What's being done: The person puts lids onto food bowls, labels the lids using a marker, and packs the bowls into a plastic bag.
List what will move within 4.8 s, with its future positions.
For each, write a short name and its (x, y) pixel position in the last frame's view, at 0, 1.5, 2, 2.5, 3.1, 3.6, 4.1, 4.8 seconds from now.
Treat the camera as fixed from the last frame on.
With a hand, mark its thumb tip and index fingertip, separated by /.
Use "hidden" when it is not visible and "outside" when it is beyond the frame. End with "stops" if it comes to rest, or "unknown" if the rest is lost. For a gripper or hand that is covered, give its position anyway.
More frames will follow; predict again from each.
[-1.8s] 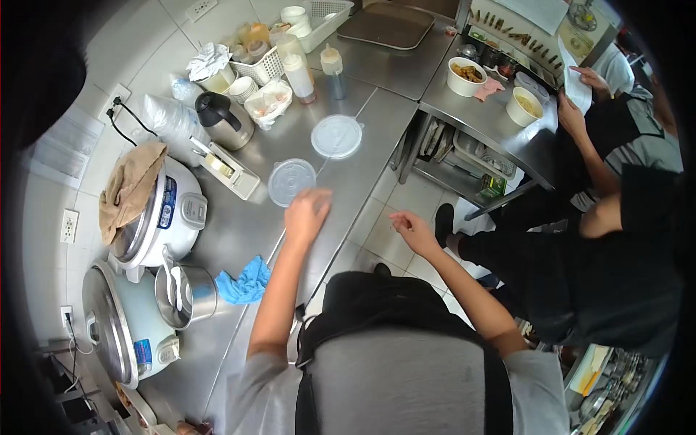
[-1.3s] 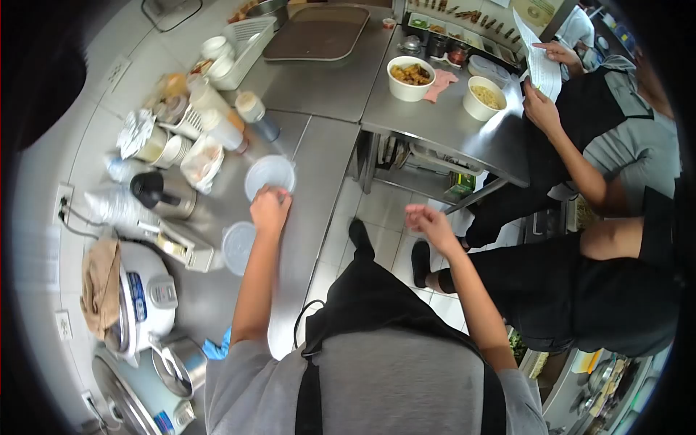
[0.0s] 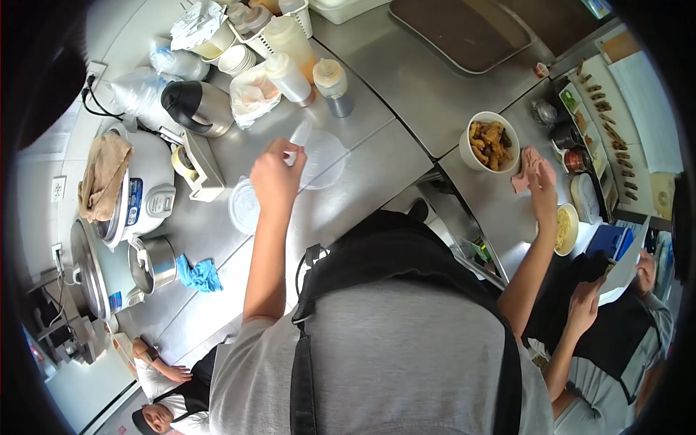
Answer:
paper bowl of fried food: (490, 144) (490, 144) (490, 144) (490, 148) (487, 156) (484, 156) (486, 157) (499, 163)
clear round plastic lid: (298, 141) (491, 145) (489, 144) (492, 146) (489, 154) (486, 155) (487, 155) (502, 160)
left hand: (300, 153)/(294, 151) (496, 127)/(504, 109) (493, 124)/(498, 107) (492, 127)/(500, 110) (467, 170)/(476, 161) (465, 172)/(469, 162) (468, 175)/(473, 167) (484, 202)/(508, 190)
right hand: (530, 174)/(536, 166) (504, 148)/(516, 128) (505, 145)/(515, 125) (502, 159)/(515, 129) (499, 191)/(512, 147) (490, 194)/(488, 166) (486, 189)/(485, 170) (505, 202)/(512, 192)

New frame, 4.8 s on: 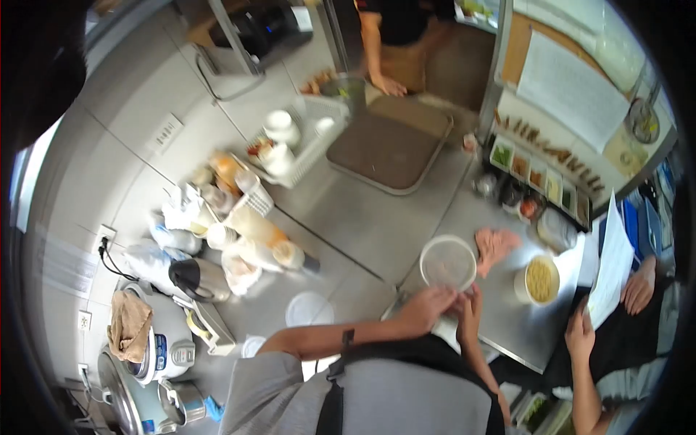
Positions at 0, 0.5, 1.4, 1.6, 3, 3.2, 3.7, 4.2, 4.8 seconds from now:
paper bowl of fried food: (447, 266) (464, 282) (461, 301) (460, 302) (455, 299) (455, 288) (428, 236) stops
paper bowl of yellow noodles: (538, 281) (538, 281) (538, 281) (538, 281) (538, 281) (538, 281) (536, 278) (472, 270) (471, 268)
clear round plastic lid: (448, 263) (469, 281) (466, 298) (465, 299) (456, 296) (456, 286) (429, 234) stops
clear round plastic lid: (309, 312) (309, 312) (309, 312) (309, 312) (309, 312) (309, 312) (309, 312) (309, 313) (452, 297)
left hand: (438, 309)/(455, 291) (462, 260)/(465, 237) (466, 290)/(468, 282) (465, 284)/(468, 281) (459, 278)/(461, 278) (453, 265)/(454, 263) (381, 254)/(376, 251) (304, 302)/(301, 291) (439, 330)/(444, 328)
right hand: (464, 297)/(471, 283) (482, 286)/(482, 273) (479, 294)/(473, 287) (477, 290)/(470, 289) (468, 282)/(463, 281) (473, 270)/(473, 267) (539, 294)/(537, 296) (486, 289)/(487, 290) (491, 290)/(476, 280)

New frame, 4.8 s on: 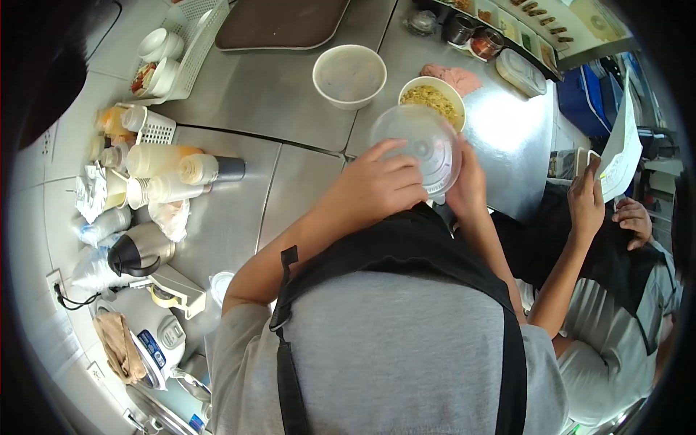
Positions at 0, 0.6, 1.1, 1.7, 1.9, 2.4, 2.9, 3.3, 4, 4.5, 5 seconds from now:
paper bowl of yellow noodles: (432, 104) (432, 104) (432, 104) (430, 123) (434, 133) (425, 155) (423, 164) (419, 169) (419, 170) (420, 173) (433, 145)
clear round plastic lid: (415, 150) (442, 106) (425, 116) (425, 127) (429, 135) (420, 157) (417, 166) (415, 171) (417, 171) (419, 173) (433, 144)
left hand: (411, 199)/(419, 195) (380, 77)/(379, 58) (412, 108)/(415, 80) (410, 121)/(407, 92) (414, 129)/(414, 101) (425, 127)/(437, 127) (427, 143)/(435, 141) (431, 138)/(432, 145) (426, 146)/(425, 140) (430, 145)/(428, 146) (424, 109)/(411, 101)
right hand: (466, 136)/(441, 125) (471, 101)/(468, 96) (448, 115)/(463, 97) (445, 145)/(449, 132) (452, 143)/(450, 136) (448, 155)/(446, 150) (445, 161)/(443, 160) (443, 159)/(439, 156) (436, 155)/(436, 144) (443, 154)/(437, 150) (446, 115)/(450, 111)

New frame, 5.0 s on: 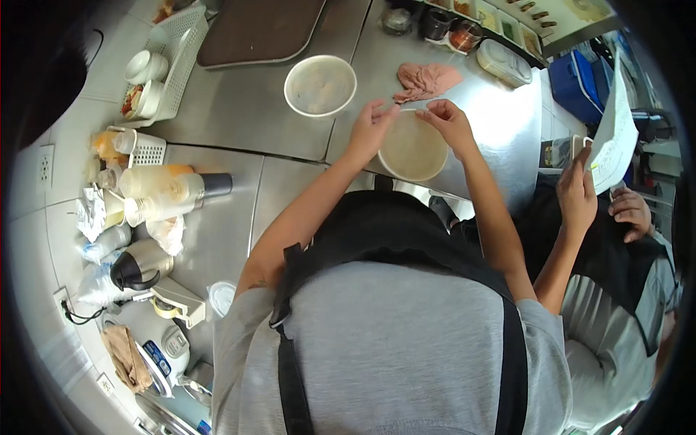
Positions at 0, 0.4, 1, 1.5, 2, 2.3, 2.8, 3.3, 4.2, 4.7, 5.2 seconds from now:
paper bowl of fried food: (320, 87) (320, 87) (320, 87) (320, 87) (320, 87) (320, 87) (320, 87) (320, 87) (320, 87) (298, 108) (292, 122)
paper bowl of yellow noodles: (412, 146) (428, 118) stops
clear round plastic lid: (320, 85) (320, 85) (320, 85) (320, 85) (320, 85) (320, 85) (320, 85) (320, 85) (320, 85) (296, 106) (290, 119)
clear round plastic lid: (412, 145) (430, 115) stops
left hand: (397, 111)/(386, 103) (349, 219)/(356, 206) (248, 285)/(241, 265) (195, 323)/(185, 320) (195, 313)/(194, 310) (195, 314)/(193, 307) (182, 321)/(194, 308) (193, 307)/(198, 308) (262, 102)/(251, 110) (262, 126)/(259, 138) (265, 139)/(241, 146)
right hand: (422, 114)/(427, 110) (456, 161)/(461, 156) (276, 237)/(273, 232) (190, 315)/(188, 303) (180, 305)/(180, 299) (175, 313)/(178, 308) (224, 332)/(227, 328) (244, 321)/(250, 318) (347, 52)/(353, 48) (321, 79)/(322, 81) (314, 106)/(317, 100)

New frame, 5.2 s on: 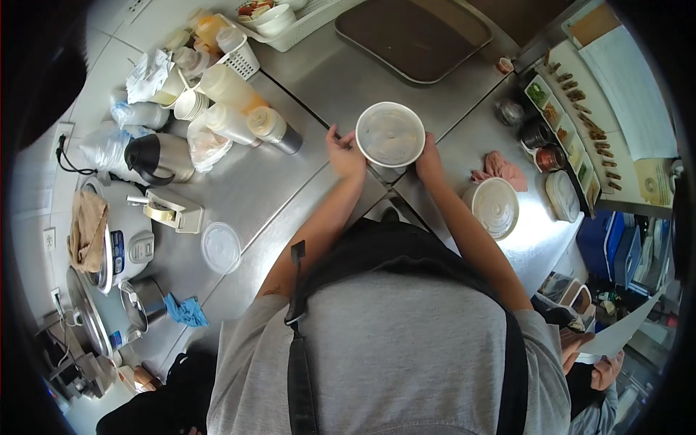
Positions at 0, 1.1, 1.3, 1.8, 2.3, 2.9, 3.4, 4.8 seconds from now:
left hand: (358, 133)/(334, 124) (198, 235)/(199, 229) (184, 240)/(184, 237) (176, 239)/(183, 236) (183, 226)/(187, 232) (227, 192)/(238, 189) (475, 175)/(459, 158) (459, 232)/(463, 184)
right hand: (416, 137)/(419, 134) (190, 222)/(184, 212) (169, 228)/(177, 218) (181, 252)/(187, 246) (234, 272)/(236, 267) (363, 237)/(362, 238) (531, 229)/(523, 238) (497, 222)/(498, 212)

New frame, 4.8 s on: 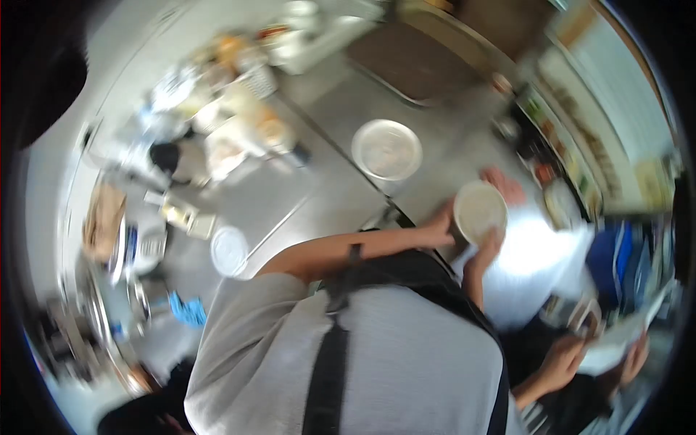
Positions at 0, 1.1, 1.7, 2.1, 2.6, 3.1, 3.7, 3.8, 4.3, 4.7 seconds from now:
white marker pen: (154, 199) (125, 182) (452, 220) (498, 226) (511, 204) (497, 213) (491, 210) (490, 213) (494, 208) (493, 204)
black marker cap: hidden hidden (411, 213) (465, 229) (457, 206) (459, 215) (454, 211) stops
left hand: (456, 240)/(458, 194) (125, 185)/(122, 183) (417, 227)/(419, 196) (464, 238)/(448, 231) (461, 221)/(454, 206) (457, 229)/(449, 214) (455, 222)/(455, 201) (456, 220)/(456, 199) (455, 220)/(451, 203) (453, 222)/(443, 210)
right hand: (493, 229)/(495, 221) (385, 178)/(378, 173) (432, 199)/(421, 208) (492, 213)/(479, 220) (501, 188)/(497, 188) (482, 202)/(484, 197) (476, 193)/(481, 191) (475, 197)/(481, 194) (476, 185)/(482, 190) (476, 187)/(481, 198)

